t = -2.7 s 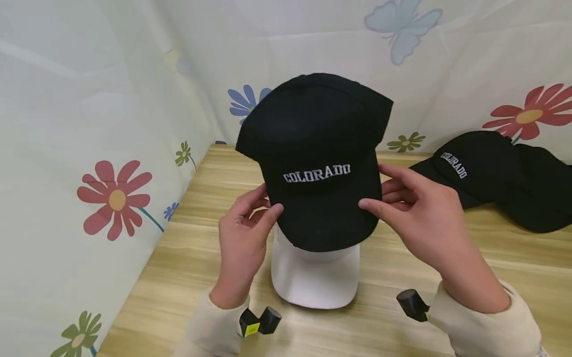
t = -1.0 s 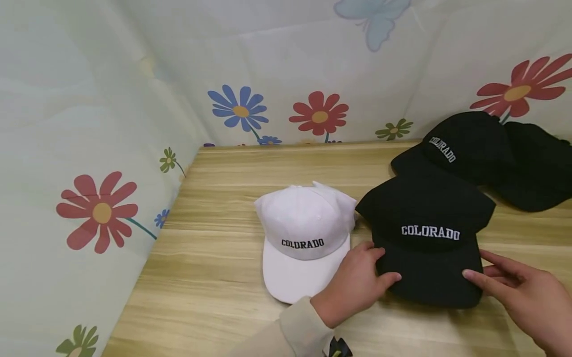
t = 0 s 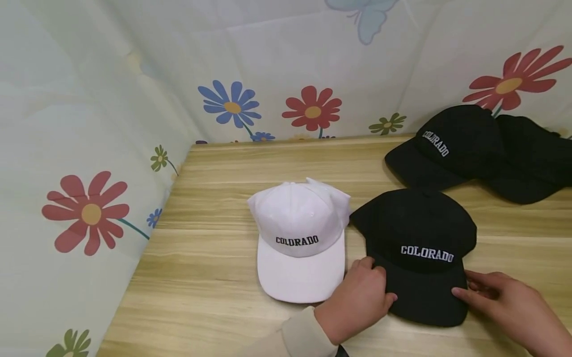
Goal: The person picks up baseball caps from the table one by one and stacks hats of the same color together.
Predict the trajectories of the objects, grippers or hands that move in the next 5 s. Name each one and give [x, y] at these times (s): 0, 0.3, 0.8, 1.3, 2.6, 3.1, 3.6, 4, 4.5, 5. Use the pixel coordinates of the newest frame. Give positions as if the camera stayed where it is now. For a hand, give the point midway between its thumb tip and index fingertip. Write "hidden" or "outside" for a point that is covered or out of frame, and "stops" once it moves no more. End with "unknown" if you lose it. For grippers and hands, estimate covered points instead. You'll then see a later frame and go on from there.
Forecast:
black COLORADO baseball cap: [444, 147] [444, 147] [444, 147] [444, 147] [444, 147] [449, 148] [449, 144] [465, 128] [489, 114] [469, 130]
left hand: [387, 287] [387, 287] [385, 274] [396, 208] [404, 152] [412, 152] unknown
right hand: [458, 276] [458, 275] [482, 254] [492, 208] [451, 185] [450, 181] [464, 177] [483, 167] [500, 158] [495, 174]

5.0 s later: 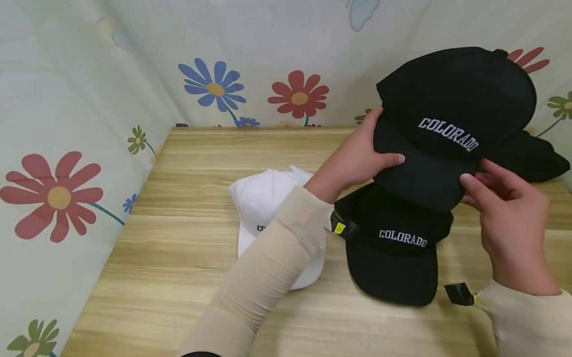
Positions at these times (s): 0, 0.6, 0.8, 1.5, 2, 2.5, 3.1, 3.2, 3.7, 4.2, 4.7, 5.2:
black COLORADO baseball cap: [452, 124] [425, 166] [423, 179] [409, 220] [403, 237] [403, 242] [403, 243] [403, 243] [411, 249] stops
left hand: [394, 132] [377, 177] [375, 191] [368, 226] [364, 241] [365, 247] [366, 249] [367, 250] [376, 235] [414, 204] [468, 172] [493, 154]
right hand: [473, 168] [466, 195] [464, 204] [448, 236] [437, 253] [431, 263] [434, 262] [436, 261] [451, 254] [474, 224] [511, 185] [521, 177]

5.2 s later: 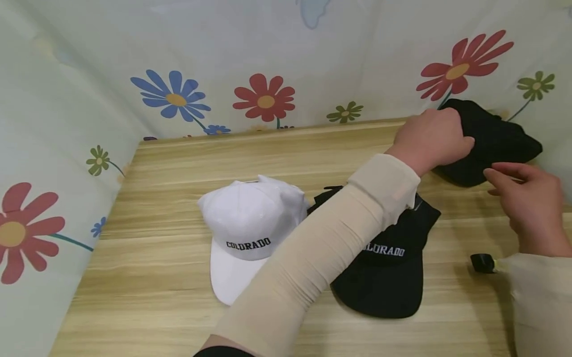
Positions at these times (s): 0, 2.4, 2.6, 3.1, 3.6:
plain black baseball cap: [492, 141] [473, 145] [477, 146] [501, 129] hidden
left hand: [458, 149] [430, 152] [432, 151] [444, 140] unknown
right hand: [491, 167] [493, 169] [499, 171] [517, 158] unknown

